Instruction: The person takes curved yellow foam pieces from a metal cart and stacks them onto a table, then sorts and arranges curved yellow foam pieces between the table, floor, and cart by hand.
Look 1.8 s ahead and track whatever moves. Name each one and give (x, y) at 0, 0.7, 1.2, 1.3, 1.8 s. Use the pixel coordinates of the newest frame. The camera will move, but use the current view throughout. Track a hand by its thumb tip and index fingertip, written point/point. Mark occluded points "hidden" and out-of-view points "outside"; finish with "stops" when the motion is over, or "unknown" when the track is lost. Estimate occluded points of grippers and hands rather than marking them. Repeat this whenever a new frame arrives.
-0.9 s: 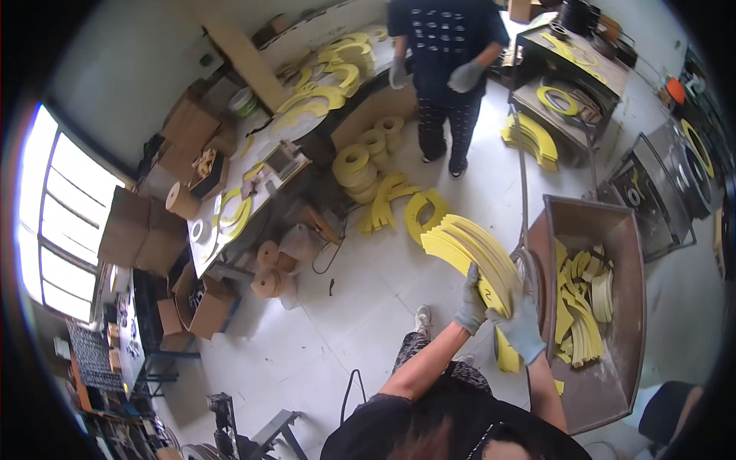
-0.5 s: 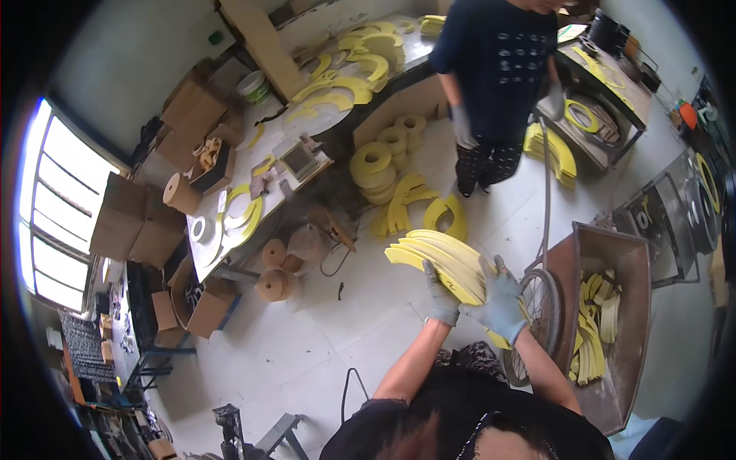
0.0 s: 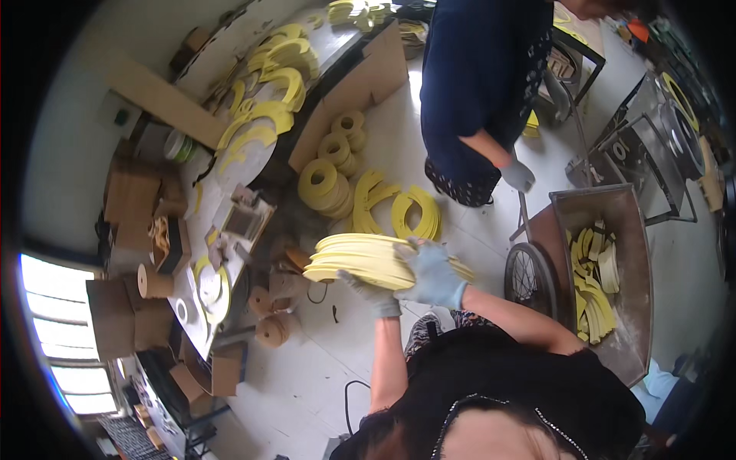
stack of curved yellow foam pieces: (382, 261) (353, 137) (371, 63) (371, 57) (346, 39)
left hand: (339, 275)/(352, 246) (338, 128)/(354, 130) (372, 51)/(378, 56) (371, 48)/(377, 53) (347, 33)/(351, 38)
right hand: (401, 294)/(401, 245) (360, 183)/(382, 150) (372, 87)/(390, 78) (373, 79)/(389, 72) (351, 48)/(358, 50)

